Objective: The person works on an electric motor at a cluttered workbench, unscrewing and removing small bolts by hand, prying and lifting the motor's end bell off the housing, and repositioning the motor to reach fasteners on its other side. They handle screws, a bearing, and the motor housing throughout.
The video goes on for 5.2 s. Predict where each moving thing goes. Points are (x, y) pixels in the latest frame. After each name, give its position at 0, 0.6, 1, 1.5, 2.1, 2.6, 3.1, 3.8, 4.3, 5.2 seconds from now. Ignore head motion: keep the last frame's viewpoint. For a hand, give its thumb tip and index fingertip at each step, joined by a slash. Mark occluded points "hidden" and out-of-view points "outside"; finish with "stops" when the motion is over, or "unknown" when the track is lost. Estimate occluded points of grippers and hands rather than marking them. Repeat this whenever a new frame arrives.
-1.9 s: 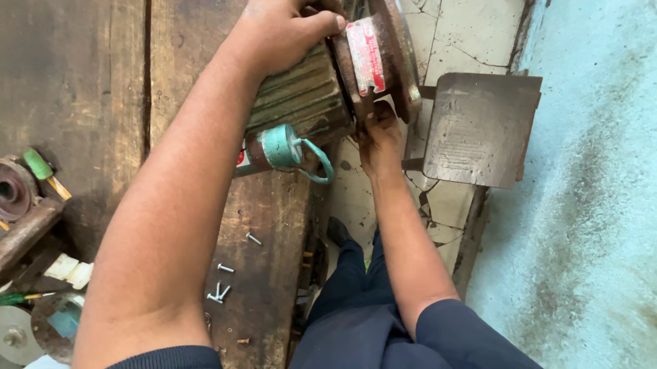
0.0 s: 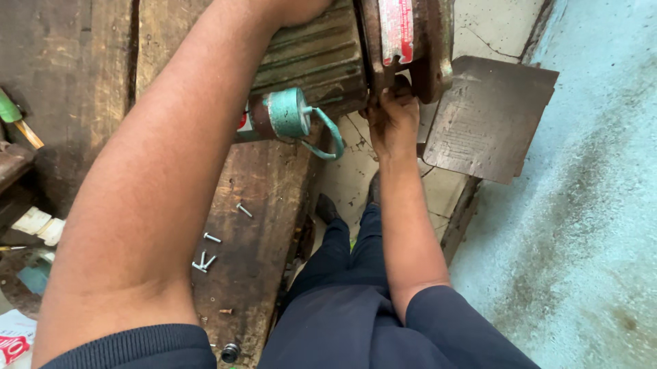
green finned electric motor with rusty end bell: (320, 56) (328, 48) (334, 42) (344, 61) (329, 58) (314, 20) (314, 20) (320, 25) (319, 64) (325, 76)
small steel bolt: (244, 210) (244, 210) (244, 210) (244, 210) (244, 210) (244, 210) hidden hidden outside outside
right hand: (384, 89)/(388, 85) (412, 108)/(405, 101) (457, 6)/(420, 8) (438, 40)/(422, 40) (436, 30)/(422, 11) (388, 146)/(376, 138) (256, 192)/(248, 181) outside outside outside

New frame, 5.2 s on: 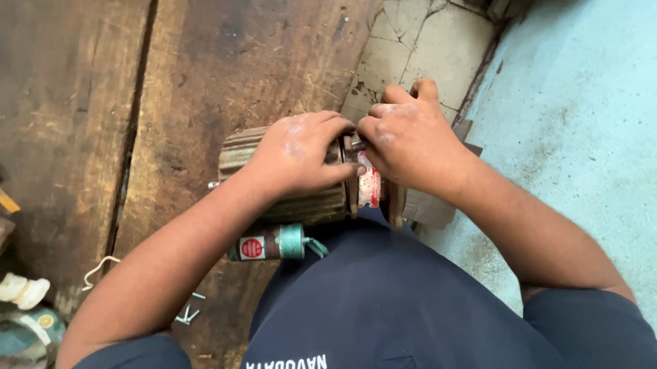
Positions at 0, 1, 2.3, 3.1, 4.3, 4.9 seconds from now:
green finned electric motor with rusty end bell: (308, 184) (301, 177) (300, 174) (305, 122) (280, 155) (288, 159)
small steel bolt: (356, 146) (351, 147) (349, 144) (350, 110) (345, 134) (341, 142)
left hand: (355, 170)/(345, 133) (355, 222)/(318, 121) (352, 234)/(313, 168) (322, 295)/(311, 279) (388, 154)/(346, 181) (406, 155)/(359, 196)
right hand: (366, 149)/(376, 140) (364, 157)/(359, 144) (363, 143)/(354, 128) (367, 92)/(361, 83) (348, 115)/(336, 113) (372, 120)/(354, 133)

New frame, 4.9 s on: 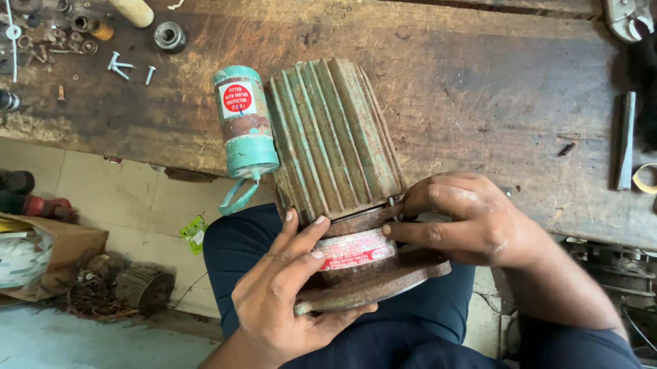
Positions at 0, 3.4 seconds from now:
green finned electric motor with rusty end bell: (335, 159) (311, 101)
left hand: (379, 308)/(314, 253) (369, 157)/(349, 117)

